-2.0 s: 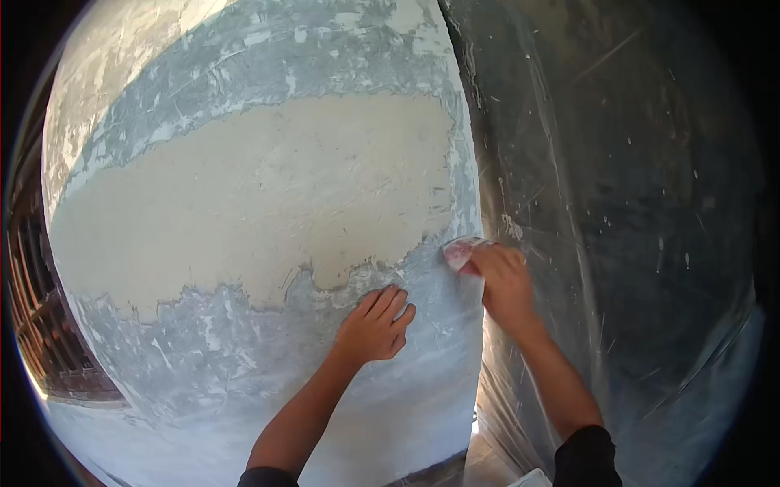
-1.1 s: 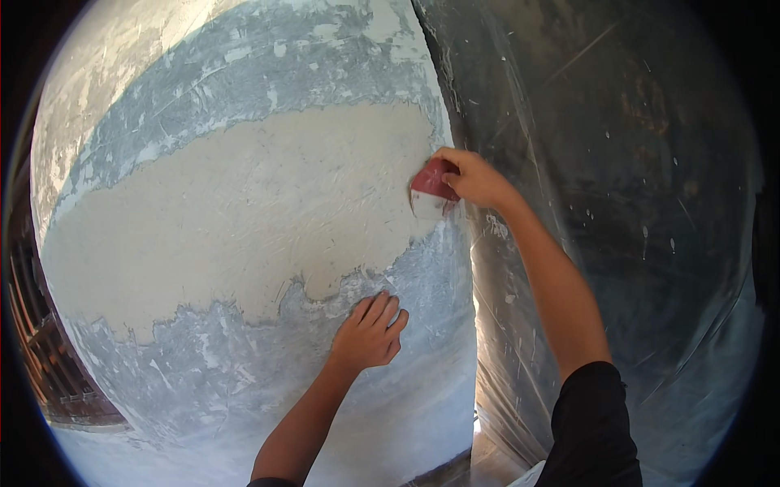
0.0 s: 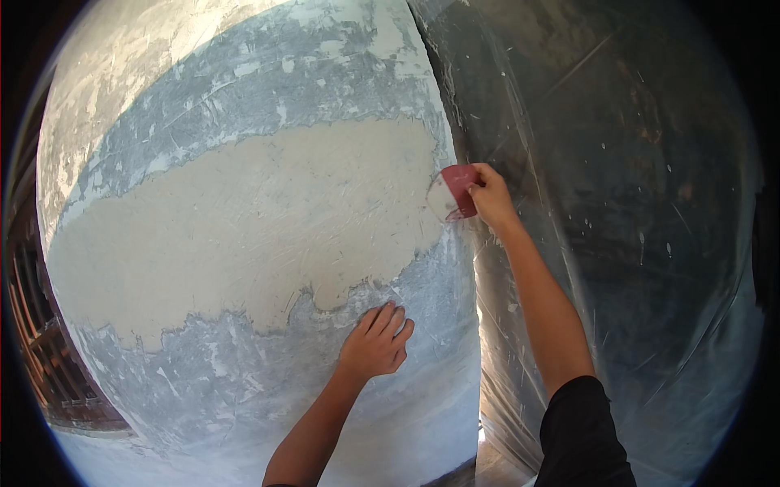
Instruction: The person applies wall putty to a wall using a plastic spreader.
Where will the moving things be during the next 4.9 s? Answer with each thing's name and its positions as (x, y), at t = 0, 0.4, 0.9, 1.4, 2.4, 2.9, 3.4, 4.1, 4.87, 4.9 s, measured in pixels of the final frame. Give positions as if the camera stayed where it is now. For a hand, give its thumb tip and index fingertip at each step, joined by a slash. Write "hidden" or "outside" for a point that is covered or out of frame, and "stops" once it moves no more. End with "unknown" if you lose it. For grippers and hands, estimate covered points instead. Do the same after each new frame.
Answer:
red plastic putty spreader: (453, 192) (463, 206) (445, 214) (440, 223) (458, 216) (444, 213) (475, 215) stops
right hand: (465, 186)/(459, 174) (475, 203)/(473, 188) (463, 210)/(460, 196) (456, 219)/(453, 205) (474, 216)/(473, 201) (461, 211)/(461, 196) (489, 211)/(487, 197) (482, 213)/(480, 201) (485, 213)/(487, 201) (487, 215)/(488, 203)

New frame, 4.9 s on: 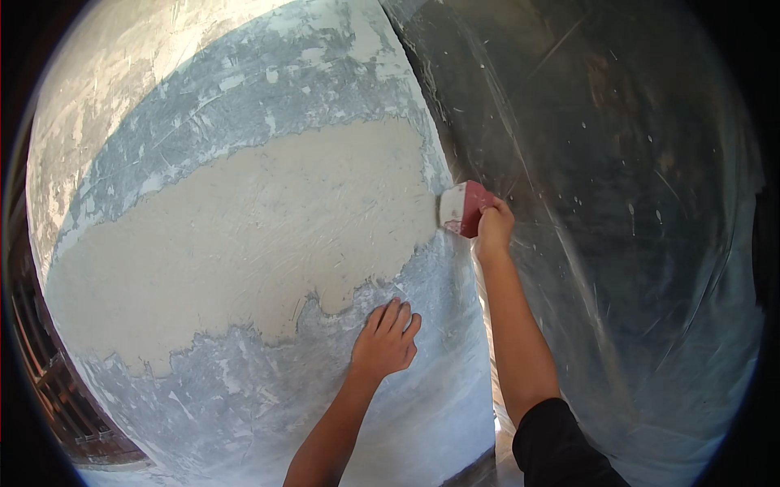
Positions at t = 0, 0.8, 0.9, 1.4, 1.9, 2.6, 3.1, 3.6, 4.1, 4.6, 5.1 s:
red plastic putty spreader: (464, 208) (458, 221) (421, 226) (423, 225) (464, 221) (484, 239) (513, 331) (559, 427) outside outside outside
left hand: (408, 336)/(413, 315) (406, 336)/(412, 318) (405, 337)/(411, 318) (403, 337)/(408, 318) (404, 335)/(409, 316) (407, 335)/(413, 316) (473, 402)/(485, 385) (509, 482)/(521, 466) outside outside outside
right hand: (479, 204)/(479, 192) (475, 218)/(474, 204) (440, 220)/(437, 204) (441, 219)/(439, 209) (479, 218)/(478, 208) (500, 240)/(500, 233) (532, 329)/(529, 325) (571, 423)/(569, 421) (588, 485)/(592, 482) outside outside

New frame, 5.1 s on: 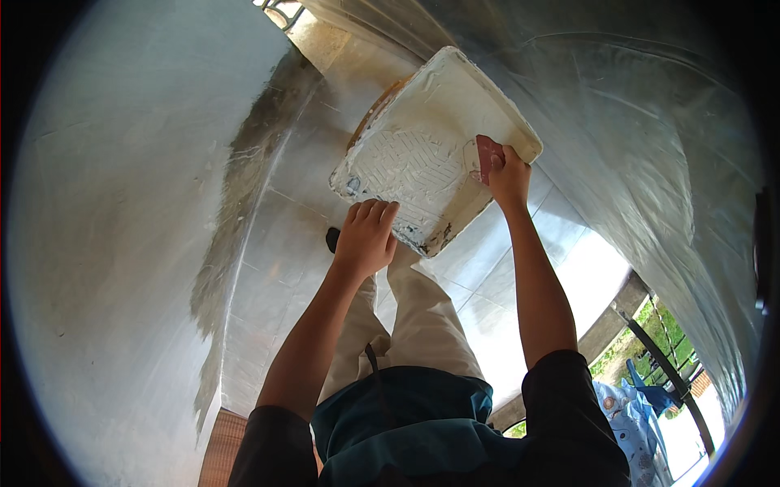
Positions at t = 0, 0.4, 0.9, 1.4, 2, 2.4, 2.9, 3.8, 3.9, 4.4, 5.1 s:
red plastic putty spreader: (483, 159) (470, 164) (433, 179) (390, 120) hidden hidden hidden hidden hidden hidden hidden
left hand: (387, 230)/(394, 205) (386, 234)/(391, 210) (371, 237)/(376, 213) (301, 180)/(294, 142) unknown
right hand: (492, 155)/(497, 152) (484, 159)/(490, 159) (445, 173)/(443, 169) (411, 122)/(407, 105) unknown

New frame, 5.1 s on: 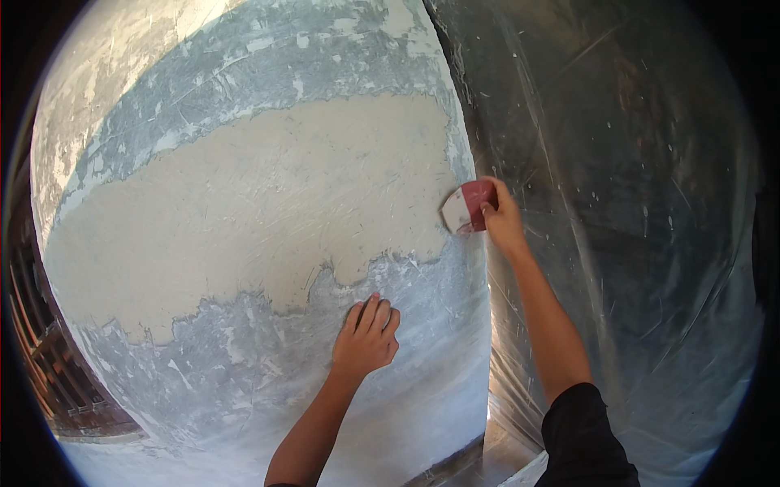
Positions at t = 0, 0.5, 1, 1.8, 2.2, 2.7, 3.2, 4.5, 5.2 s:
red plastic putty spreader: (468, 207) (462, 216) (448, 231) (457, 220) (480, 224) (454, 230) (477, 222) (524, 387) outside
left hand: (388, 332)/(391, 313) (387, 332)/(390, 312) (386, 333)/(389, 313) (387, 333)/(390, 314) (388, 332)/(391, 315) (386, 333)/(389, 315) (387, 332)/(391, 314) (482, 448)/(496, 433) outside
right hand: (478, 207)/(476, 181) (476, 214)/(473, 189) (465, 227)/(463, 200) (476, 218)/(475, 196) (484, 224)/(490, 206) (478, 229)/(482, 208) (482, 223)/(485, 202) (537, 387)/(538, 375) outside

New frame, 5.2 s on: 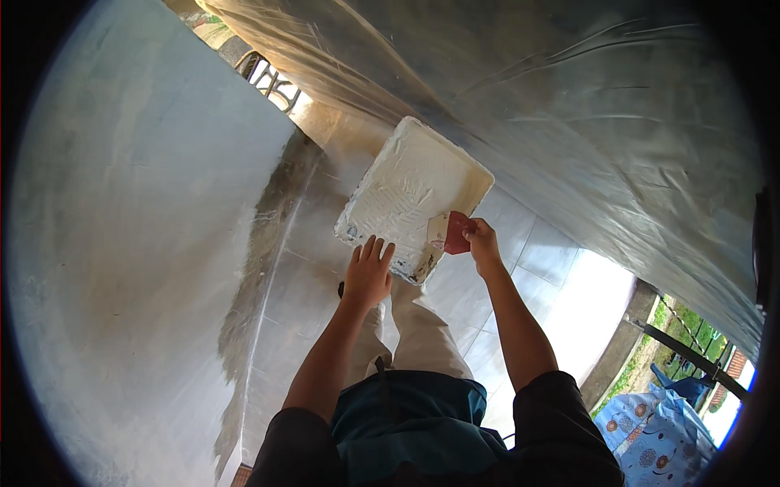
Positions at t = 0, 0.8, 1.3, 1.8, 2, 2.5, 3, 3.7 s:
red plastic putty spreader: (450, 233) (457, 257) (478, 274) (452, 198) (445, 195) (439, 200) (417, 220) (238, 67)
left hand: (385, 271)/(390, 245) (386, 283)/(393, 256) (388, 279)/(395, 252) (390, 272)/(396, 246) (389, 274)/(393, 248) (387, 278)/(390, 251) (363, 270)/(362, 241) (143, 193)/(124, 150)
right hand: (462, 231)/(462, 222) (466, 260)/(466, 251) (491, 276)/(490, 268) (458, 196)/(460, 188) (450, 193)/(451, 186) (447, 196)/(446, 190) (429, 211)/(425, 204) (268, 79)/(263, 43)

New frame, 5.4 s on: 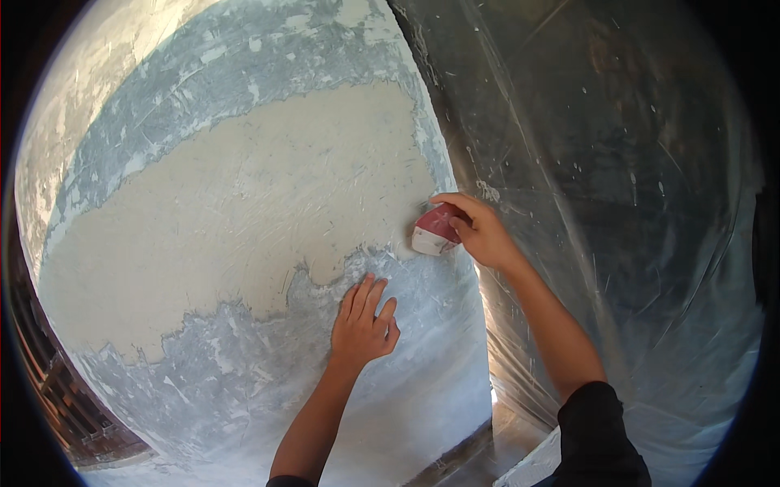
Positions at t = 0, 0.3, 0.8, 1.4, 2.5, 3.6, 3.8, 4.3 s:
red plastic putty spreader: (439, 229) (439, 195) (436, 204) (454, 204) (455, 203) (453, 201) (429, 209) (456, 208)
right hand: (455, 227)/(437, 206) (452, 189)/(442, 160) (455, 191)/(450, 162) (466, 200)/(467, 181) (470, 198)/(470, 183) (468, 195)/(469, 179) (448, 200)/(445, 184) (471, 203)/(473, 191)

